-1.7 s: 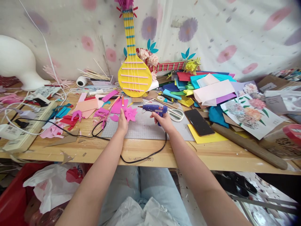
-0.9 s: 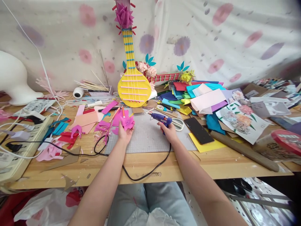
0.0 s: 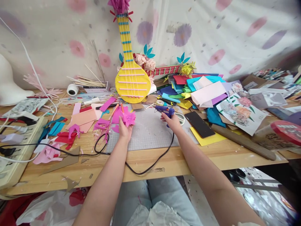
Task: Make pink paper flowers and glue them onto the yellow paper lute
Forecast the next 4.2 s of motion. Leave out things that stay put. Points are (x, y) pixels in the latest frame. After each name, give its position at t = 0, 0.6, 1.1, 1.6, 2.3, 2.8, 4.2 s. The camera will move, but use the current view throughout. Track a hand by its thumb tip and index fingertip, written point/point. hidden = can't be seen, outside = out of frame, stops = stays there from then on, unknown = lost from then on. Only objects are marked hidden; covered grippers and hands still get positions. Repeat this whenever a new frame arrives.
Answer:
yellow paper lute: (133, 81) (133, 81) (133, 81) (132, 81) (137, 116) (137, 133) (136, 132)
pink paper flower: (127, 118) (116, 116) (106, 112) (106, 113) (78, 109) (102, 120) (112, 122)
blue hot glue gun: (166, 111) (164, 110) (170, 116) stops
left hand: (119, 116)/(127, 114) (105, 117)/(114, 113) (93, 112)/(105, 109) (95, 112)/(106, 110) (56, 109)/(80, 103) (106, 121)/(105, 113) (111, 118)/(110, 112)
right hand: (161, 113)/(162, 116) (162, 109)/(164, 107) (146, 91)/(148, 88) (147, 90)/(149, 90) (154, 102)/(157, 103) (152, 119)/(155, 120) (156, 120)/(157, 123)

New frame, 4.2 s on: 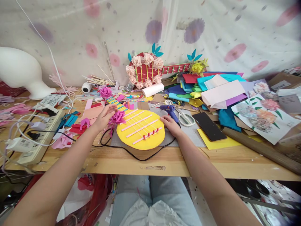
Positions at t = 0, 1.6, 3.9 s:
left hand: (116, 113)/(116, 107) (121, 115)/(120, 111) (124, 116)/(124, 112)

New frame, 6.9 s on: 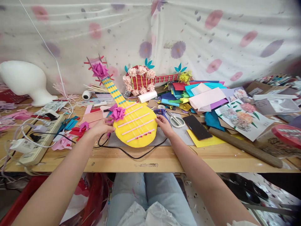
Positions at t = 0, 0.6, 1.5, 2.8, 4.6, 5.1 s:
pink paper flower: (118, 113) (120, 118) (119, 121) (123, 118) (121, 121) (119, 115)
left hand: (119, 130)/(115, 121) (120, 136)/(121, 126) (97, 107)/(105, 109) (119, 121)/(123, 119) (117, 120)/(118, 122) (111, 105)/(117, 106)

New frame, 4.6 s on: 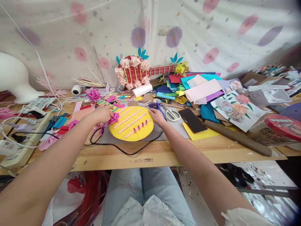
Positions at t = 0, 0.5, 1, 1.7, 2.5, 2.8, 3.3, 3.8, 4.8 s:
yellow paper lute: (130, 122) (129, 119) (132, 81) (126, 78) (134, 80) stops
pink paper flower: (114, 117) (110, 110) (117, 63) (118, 64) (126, 69) stops
blue hot glue gun: (157, 106) (157, 106) (157, 106) (157, 106) (157, 107) (158, 105) (165, 103) (167, 102) (163, 108)
left hand: (110, 116)/(111, 118) (101, 100)/(108, 101) unknown
right hand: (148, 111)/(146, 113) (147, 108)/(146, 109) (156, 87)/(155, 87) (155, 101)/(154, 98) (155, 111)/(157, 110) (155, 108)/(156, 109) (161, 107)/(162, 108) (163, 105)/(164, 106) (161, 112)/(163, 111)

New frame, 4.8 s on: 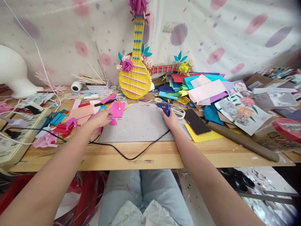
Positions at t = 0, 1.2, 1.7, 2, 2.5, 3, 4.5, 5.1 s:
small pink paper petal: (113, 122) hidden (115, 121) (115, 120) (138, 114) (136, 119) stops
right hand: (162, 112)/(165, 111) (163, 113)/(168, 107) (163, 113)/(168, 107) (163, 112)/(169, 107) (143, 117)/(142, 111) (144, 121)/(140, 115) (142, 122)/(139, 117) (142, 122)/(139, 119)

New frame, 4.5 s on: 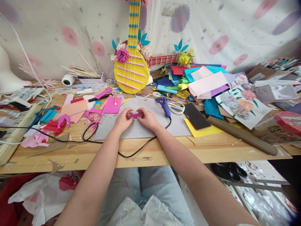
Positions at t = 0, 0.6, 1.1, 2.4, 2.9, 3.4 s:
small pink paper petal: (135, 116) (135, 116) (135, 116) (126, 111) (124, 109) (121, 107)
white-handled scissors: (175, 107) (175, 107) (175, 107) (173, 105) (185, 91) (133, 117)
left hand: (132, 118)/(133, 110) (133, 118)/(134, 112) (132, 118)/(133, 112) (129, 110)/(126, 109) (126, 109)/(125, 108) (120, 108)/(119, 105)
right hand: (139, 118)/(136, 113) (139, 118)/(136, 115) (139, 117)/(136, 116) (176, 108)/(175, 106) (181, 96)/(183, 93) (128, 120)/(136, 116)

